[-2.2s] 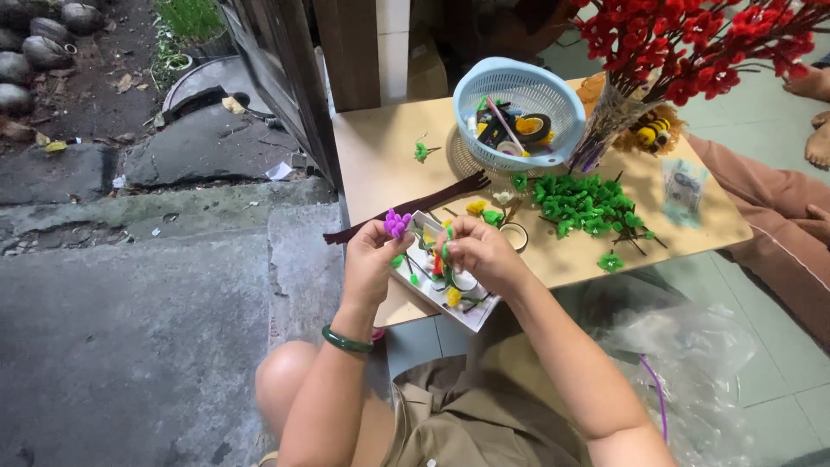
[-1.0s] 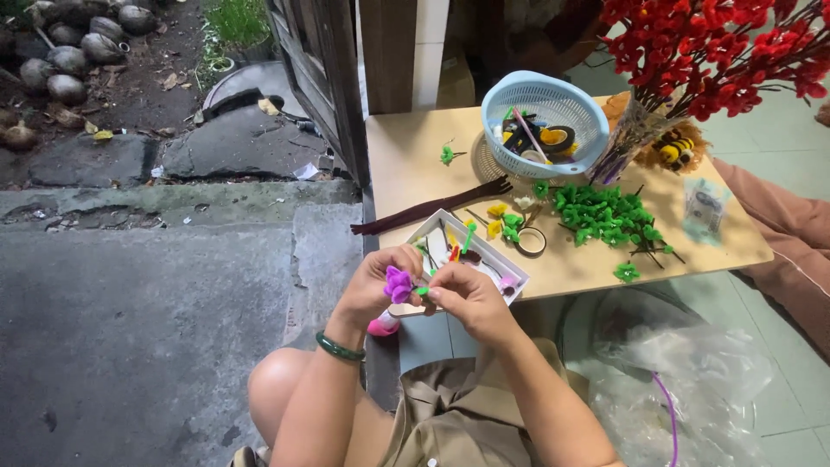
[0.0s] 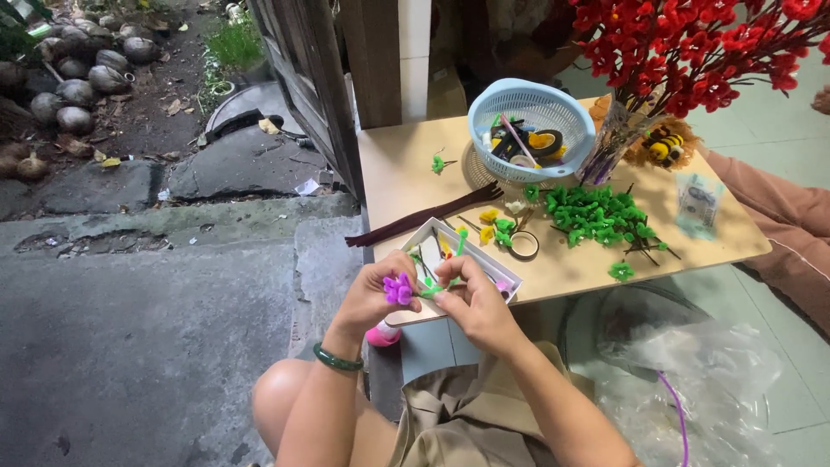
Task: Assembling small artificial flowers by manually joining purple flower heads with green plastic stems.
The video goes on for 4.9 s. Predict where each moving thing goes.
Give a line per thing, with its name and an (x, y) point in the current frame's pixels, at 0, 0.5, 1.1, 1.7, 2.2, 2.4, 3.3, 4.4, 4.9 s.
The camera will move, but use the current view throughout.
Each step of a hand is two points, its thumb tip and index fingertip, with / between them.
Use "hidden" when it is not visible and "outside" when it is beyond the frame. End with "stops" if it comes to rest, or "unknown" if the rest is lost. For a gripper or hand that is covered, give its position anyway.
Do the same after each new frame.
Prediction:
purple pipe-cleaner flower: (398, 289) (392, 283) (409, 263) (427, 276) (430, 294) (434, 290) (461, 267) (445, 263) (409, 270)
short green pipe-cleaner piece: (431, 291) (426, 284) hidden hidden (464, 283) (490, 277) (578, 257) stops
green floral tape strip: hidden hidden hidden hidden hidden (469, 314) (490, 304) (470, 299) (442, 306)
left hand: (429, 309)/(415, 294) (427, 295)/(411, 285) (445, 278)/(430, 272) (456, 293)/(441, 290) (465, 309)/(447, 297) (463, 305)/(442, 295) (484, 277)/(466, 274) (470, 277)/(458, 266) (434, 279)/(425, 267)
right hand: (439, 294)/(437, 272) (428, 296)/(434, 285) (431, 283)/(437, 282) (443, 298)/(449, 299) (462, 301)/(453, 303) (507, 275)/(502, 282) (742, 381)/(824, 378) outside outside

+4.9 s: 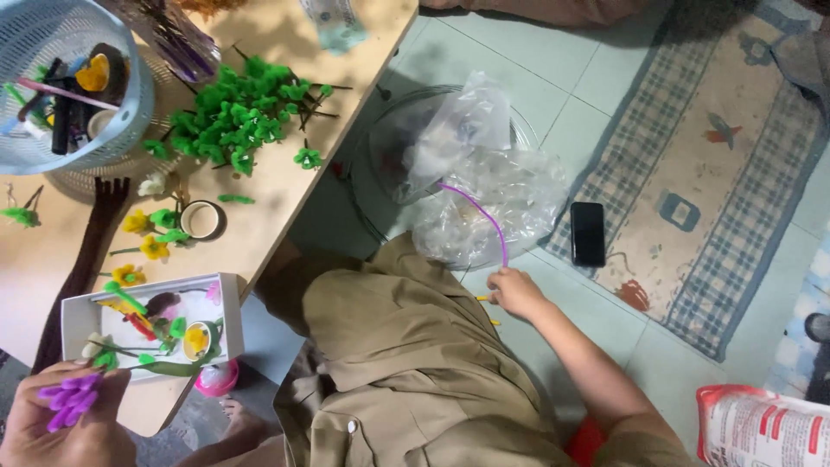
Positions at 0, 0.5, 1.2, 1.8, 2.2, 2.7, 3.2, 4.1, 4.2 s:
purple pipe-cleaner flower: (70, 398) (95, 406) (89, 403) (98, 399) (129, 382) (177, 370) (173, 370) (69, 411) (61, 416)
green floral tape strip: (171, 368) (177, 368) (181, 369) (180, 365) (191, 348) (213, 343) (212, 342) (156, 366) (150, 377)
thin dark wire stem: hidden hidden hidden hidden hidden hidden hidden (274, 204) (235, 222)
long purple pipe cleaner: (489, 217) (468, 199) (508, 188) (496, 207) stops
clear plastic bag: (486, 208) (486, 208) (452, 236) (458, 240) (457, 238) (457, 237) (461, 229) (432, 237) (432, 237)
left hand: (127, 361)/(92, 370) (144, 362)/(110, 388) (140, 376)/(130, 381) (142, 357)/(111, 386) (161, 354)/(129, 366) (187, 347)/(168, 371) (183, 349)/(165, 374) (103, 386)/(72, 393) (99, 386)/(63, 413)
right hand: (488, 298)/(490, 289) (458, 218)/(477, 194) (517, 198)/(506, 175) (470, 225)/(466, 202) (486, 189)/(478, 175) (450, 229)/(457, 235) (466, 216)/(452, 209) (265, 206)/(275, 201) (212, 209)/(216, 203)

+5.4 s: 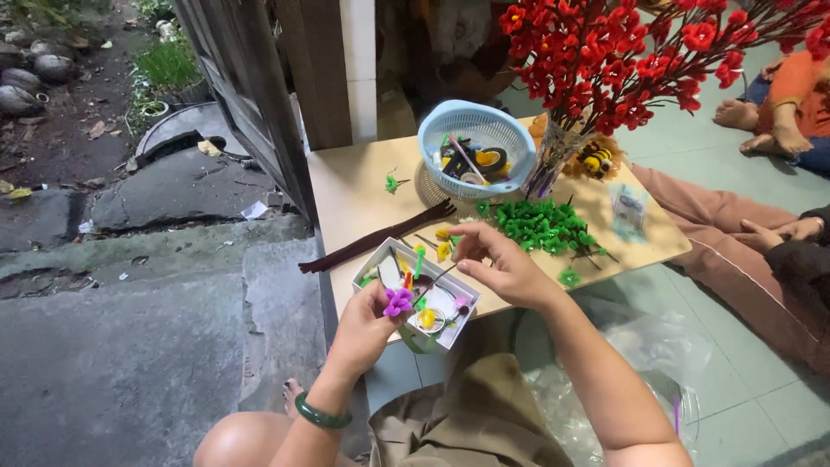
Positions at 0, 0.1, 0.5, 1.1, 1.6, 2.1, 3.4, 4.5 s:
purple pipe-cleaner flower: (398, 302) (400, 303) (404, 303) (402, 301) (401, 297) (422, 288) (382, 271) (380, 277)
green floral tape strip: (418, 341) (417, 342) (418, 342) (416, 339) (413, 327) (428, 322) (414, 313) hidden
thin dark wire stem: (437, 280) (438, 282) (440, 285) (442, 288) (453, 283) (467, 283) (412, 281) hidden
left hand: (414, 312)/(396, 311) (416, 313)/(396, 312) (419, 311)/(399, 313) (412, 312)/(396, 310) (397, 305)/(398, 298) (428, 297)/(417, 293) (415, 277)/(394, 273) (407, 287)/(388, 288)
right hand: (459, 265)/(448, 231) (459, 265)/(444, 228) (461, 258)/(450, 226) (463, 278)/(466, 280) (475, 296)/(464, 254) (491, 274)/(499, 277) (417, 285)/(415, 245) (398, 291)/(397, 281)

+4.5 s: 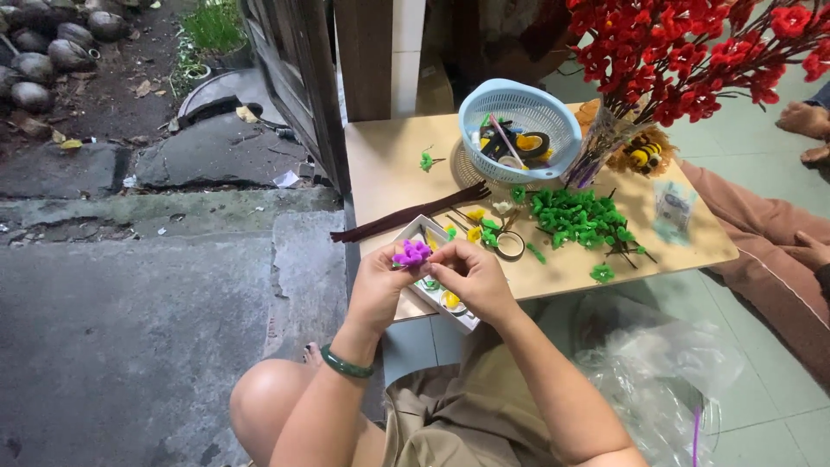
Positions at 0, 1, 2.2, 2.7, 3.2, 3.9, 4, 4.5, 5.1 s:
purple pipe-cleaner flower: (412, 254) (430, 243) (456, 243) (461, 260) (455, 248) (464, 243) (462, 237) (425, 273) (438, 272)
left hand: (439, 267)/(420, 266) (438, 265)/(421, 224) (434, 261)/(438, 251) (443, 274)/(448, 275) (435, 259)/(441, 267) (449, 267)/(456, 274) (455, 284)/(457, 265) (444, 278)/(443, 268) (455, 285)/(448, 248)
right hand: (429, 270)/(430, 260) (434, 265)/(427, 257) (437, 256)/(440, 260) (444, 284)/(444, 275) (448, 273)/(446, 260) (456, 267)/(456, 261) (453, 256)/(460, 259) (433, 292)/(438, 297) (438, 288)/(444, 292)

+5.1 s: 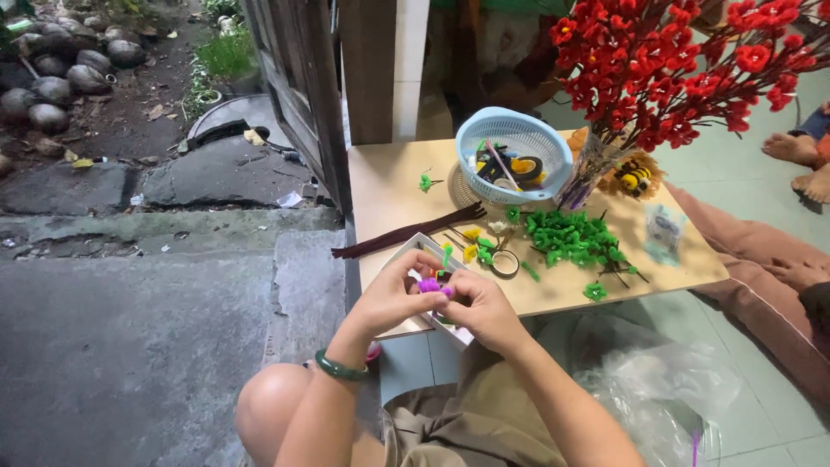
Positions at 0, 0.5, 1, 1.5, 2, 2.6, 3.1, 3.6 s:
purple pipe-cleaner flower: (433, 287) (438, 291) (434, 290) (427, 286) (431, 311) (425, 281) (389, 324) (435, 329)
left hand: (448, 299)/(442, 264) (435, 279)/(448, 264) (435, 295)/(439, 291) (422, 287)/(431, 287) (429, 309)/(439, 312) (441, 304)/(429, 291) (395, 334)/(393, 325) (430, 333)/(427, 328)
right hand: (433, 303)/(439, 307) (438, 302)/(445, 301) (445, 307)/(444, 310) (451, 305)/(447, 301) (430, 323)/(421, 318) (425, 294)/(427, 295) (412, 327)/(413, 325) (447, 385)/(470, 336)

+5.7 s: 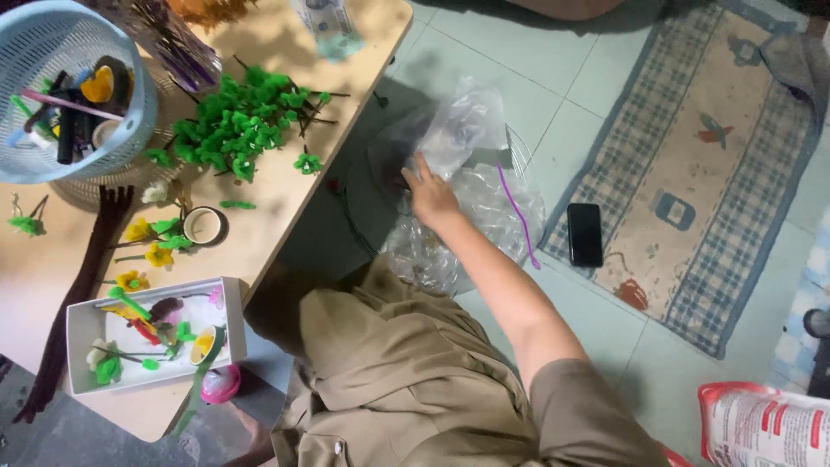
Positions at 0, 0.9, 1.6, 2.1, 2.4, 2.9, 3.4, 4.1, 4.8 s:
purple pipe-cleaner flower: hidden outside (148, 454) (125, 420) outside outside outside outside (84, 410)
green floral tape strip: hidden (236, 388) (226, 386) (214, 384) (103, 400) (131, 393) (147, 383) (151, 386) (158, 386)
thin dark wire stem: hidden hidden hidden hidden hidden (40, 406) (48, 384) hidden hidden
yellow-handled pliers: hidden (430, 239) (386, 225) (341, 220) (229, 224) outside outside outside outside
right hand: (418, 198)/(410, 175) (435, 244)/(427, 221) (395, 231)/(397, 218) (355, 220)/(363, 203) (282, 213)/(293, 200) (72, 262)/(46, 245) (23, 190)/(30, 186) outside (118, 338)/(81, 310)

